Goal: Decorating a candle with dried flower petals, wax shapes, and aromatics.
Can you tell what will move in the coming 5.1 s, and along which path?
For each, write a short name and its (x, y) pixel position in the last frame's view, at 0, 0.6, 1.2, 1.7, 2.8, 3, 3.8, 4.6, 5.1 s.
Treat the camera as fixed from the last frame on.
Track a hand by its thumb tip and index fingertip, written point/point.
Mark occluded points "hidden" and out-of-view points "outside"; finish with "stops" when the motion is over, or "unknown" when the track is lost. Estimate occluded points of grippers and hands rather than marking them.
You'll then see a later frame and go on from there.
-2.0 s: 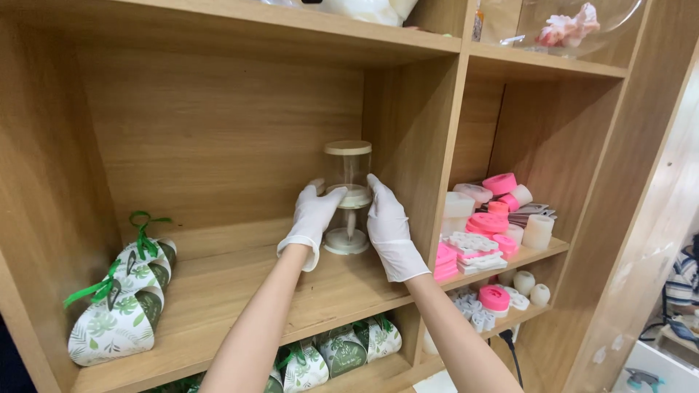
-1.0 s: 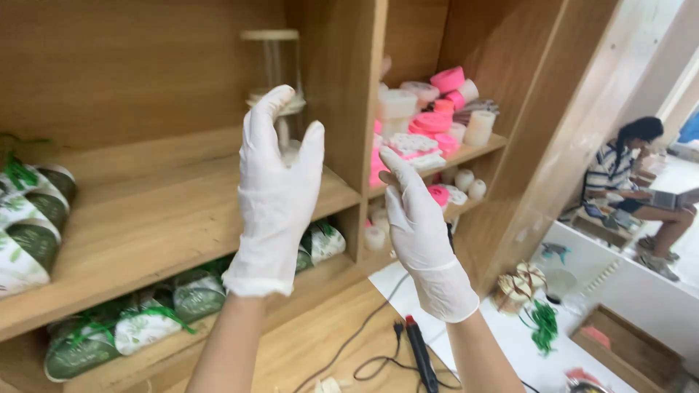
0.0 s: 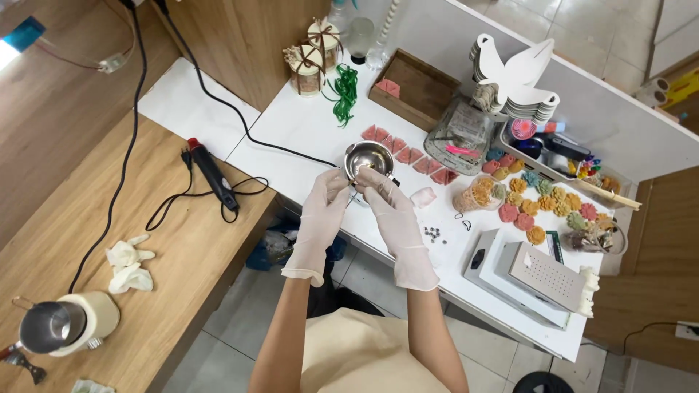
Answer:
ribbon-tied candle case with cream lid: (306, 70) (301, 71) (293, 71) (317, 81) (594, 327) (587, 318) (589, 310) stops
steel melting pot with wire handle: (368, 162) (368, 162) (368, 162) (368, 162) (368, 162) (368, 162) (368, 162) (366, 173) (358, 174)
pink-stained tissue: (423, 196) (423, 196) (423, 196) (423, 196) (423, 196) (423, 196) (422, 206) (393, 163) (362, 176)
sprig of dried white flowers: (293, 55) (293, 55) (275, 56) (299, 49) (609, 307) (598, 298) (618, 293) stops
brown ribbon bow: (305, 60) (305, 60) (289, 63) (317, 69) (600, 327) (591, 318) (612, 313) stops
left hand: (347, 191)/(341, 173) (323, 99)/(282, 92) (311, 79)/(276, 72) (316, 107)/(270, 68) (595, 348)/(595, 294) (586, 339)/(582, 285) (364, 226)/(352, 207) (354, 201)/(359, 212) (357, 214)/(358, 210)
right hand: (368, 193)/(362, 172) (378, 198)/(386, 178) (428, 230)/(440, 219) (479, 231)/(481, 219) (678, 365)/(676, 347) (681, 365)/(678, 347) (424, 204)/(424, 198) (397, 165)/(397, 156) (362, 184)/(371, 177)

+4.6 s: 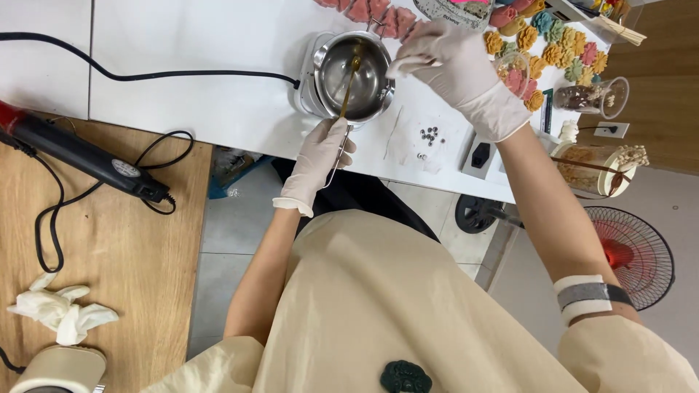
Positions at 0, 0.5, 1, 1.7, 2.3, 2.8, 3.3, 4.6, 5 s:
ribbon-tied candle case with cream lid: (592, 170) (592, 170) (592, 170) (592, 170) (592, 170) (592, 170) (592, 170) (578, 188) (573, 174)
steel melting pot with wire handle: (354, 77) (336, 76) (335, 78) (336, 74) (349, 78) (360, 56) stops
small gold spoon: (349, 85) (332, 105) (331, 101) (333, 99) (340, 99) (358, 80) stops
pink-stained tissue: (406, 66) (350, 79) (353, 85) (390, 89) (424, 92) (425, 113) (422, 112) (385, 90) (385, 90)
sprig of dried white flowers: (631, 157) (631, 157) (631, 157) (631, 157) (631, 157) (631, 157) (631, 157) (597, 177) (593, 159)
brown ribbon bow: (619, 175) (619, 175) (619, 175) (619, 175) (619, 175) (619, 175) (619, 175) (602, 193) (602, 186)
left hand: (344, 122)/(349, 129) (351, 138)/(348, 127) (348, 141)/(343, 127) (349, 138)/(345, 123) (349, 144)/(349, 132) (315, 154)/(300, 126) (338, 168)/(337, 128) (568, 215)/(613, 155) (579, 200)/(604, 153)
right hand: (406, 59)/(406, 44) (345, 86)/(356, 72) (351, 84)/(359, 73) (364, 79)/(368, 75) (422, 100)/(421, 96) (428, 121)/(430, 113) (426, 130)/(423, 115) (607, 196)/(624, 197) (602, 171)/(616, 174)

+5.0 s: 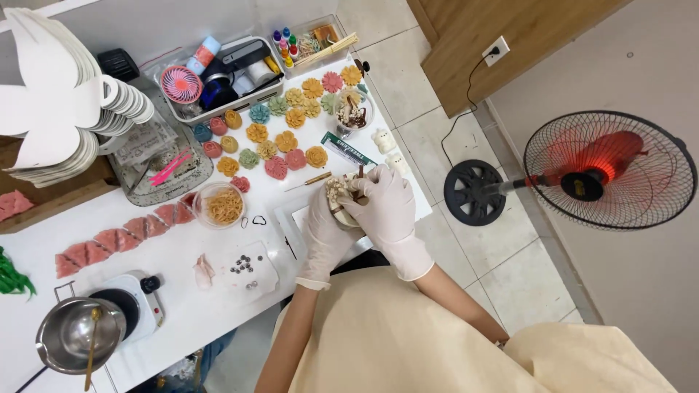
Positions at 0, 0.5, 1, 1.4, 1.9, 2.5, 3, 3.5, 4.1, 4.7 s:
ribbon-tied candle case with cream lid: (349, 207) (347, 197) (368, 205) (362, 202) (385, 188) stops
sprig of dried white flowers: (339, 191) (343, 179) (371, 133) (392, 84) (367, 115) (375, 112) (369, 114) (367, 106) (360, 102) (381, 117)
brown ribbon bow: (359, 208) (353, 202) (368, 207) (365, 202) (387, 187) (387, 187) (387, 187) (387, 187) (387, 187) (380, 187)
left hand: (373, 222)/(337, 181) (363, 214)/(330, 170) (370, 228)/(347, 178) (358, 233)/(323, 184) (357, 238)/(298, 215) (355, 243)/(297, 220) (353, 242)/(296, 221) (351, 242)/(297, 219) (365, 244)/(312, 229) (399, 208)/(345, 178)
right hand: (340, 203)/(355, 192) (344, 187)/(352, 185) (383, 147)/(383, 146) (394, 91)/(391, 88) (374, 118)/(377, 110) (389, 118)/(384, 86) (377, 117)/(371, 111) (392, 94)/(390, 79) (378, 91)/(379, 85) (390, 167)/(382, 158)

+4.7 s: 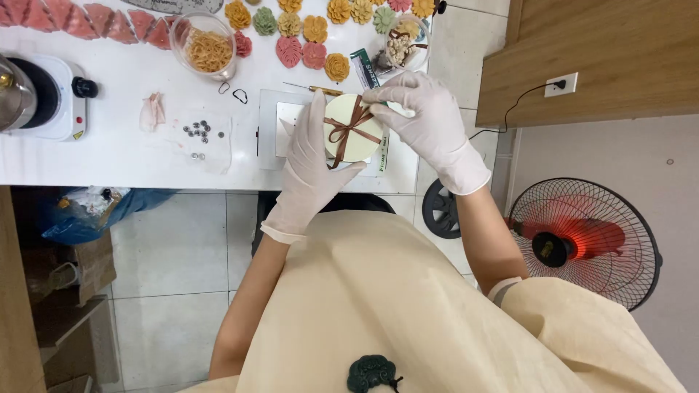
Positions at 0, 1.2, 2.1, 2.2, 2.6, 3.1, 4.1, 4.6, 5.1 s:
ribbon-tied candle case with cream lid: (352, 129) (341, 143) stops
brown ribbon bow: (348, 128) (339, 142) (348, 137) (345, 138) (343, 131) (342, 126) (334, 138) (278, 132) (358, 118)
left hand: (363, 166)/(317, 97) (346, 179)/(324, 111) (354, 183)/(314, 101) (347, 178)/(320, 109) (330, 149)/(335, 135) (325, 146)/(332, 132) (317, 146)/(315, 135) (257, 125)/(256, 113) (346, 113)/(350, 101)
right hand: (373, 113)/(369, 97) (356, 135)/(358, 126) (385, 80)/(391, 65) (385, 113)/(385, 101) (350, 141)/(347, 128) (351, 136)/(356, 127) (364, 128)/(368, 118) (368, 124)/(362, 97) (354, 143)/(349, 127)

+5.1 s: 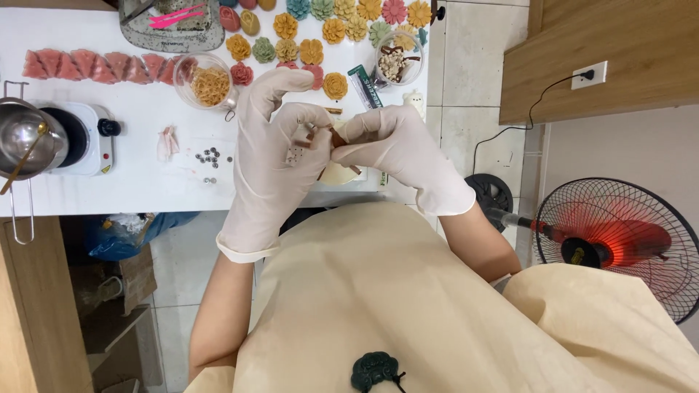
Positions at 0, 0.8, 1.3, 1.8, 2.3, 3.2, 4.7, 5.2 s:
sprig of dried white flowers: (391, 64) (391, 64) (391, 64) (391, 64) (391, 64) (391, 64) (396, 63) (425, 41)
brown ribbon bow: (333, 138) (402, 56) (404, 57) (407, 52) (415, 57) (428, 55) (395, 49) (430, 23)
left hand: (325, 133)/(325, 121) (283, 147)/(274, 133) (264, 164)/(251, 151) (259, 185)/(248, 168) (250, 179)/(240, 164) (247, 172)/(240, 159) (252, 188)/(245, 170) (217, 170)/(192, 142)
right hand: (340, 158)/(335, 144) (413, 54)/(417, 47) (424, 61)/(425, 48) (417, 57)/(421, 49) (424, 64)/(420, 54) (444, 60)/(431, 55) (395, 91)/(398, 20) (421, 71)/outside

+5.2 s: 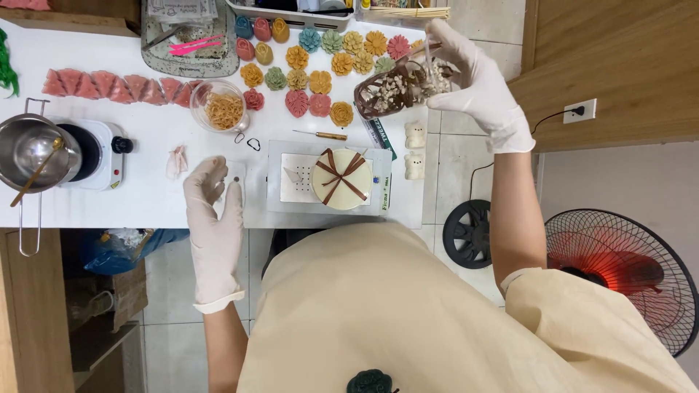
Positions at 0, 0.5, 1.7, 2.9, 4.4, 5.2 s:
sprig of dried white flowers: (433, 81) (323, 91) (327, 107) (343, 87) (341, 88) (335, 84)
brown ribbon bow: (437, 66) (337, 69) hidden (353, 58) (351, 53) (343, 52)
clear plastic cup of dried aromatics: (404, 85) (320, 85) (316, 98) (347, 80) (335, 77) (335, 74)
left hand: (237, 188)/(216, 161) (328, 120)/(287, 42) (327, 130)/(303, 66) (344, 120)/(324, 56) (334, 107)/(310, 48) (333, 104)/(304, 48)
right hand: (428, 106)/(436, 27) (327, 130)/(318, 21) (332, 111)/(301, 82) (371, 93)/(379, 10) (346, 66)/(361, 68) (364, 99)/(383, 90)

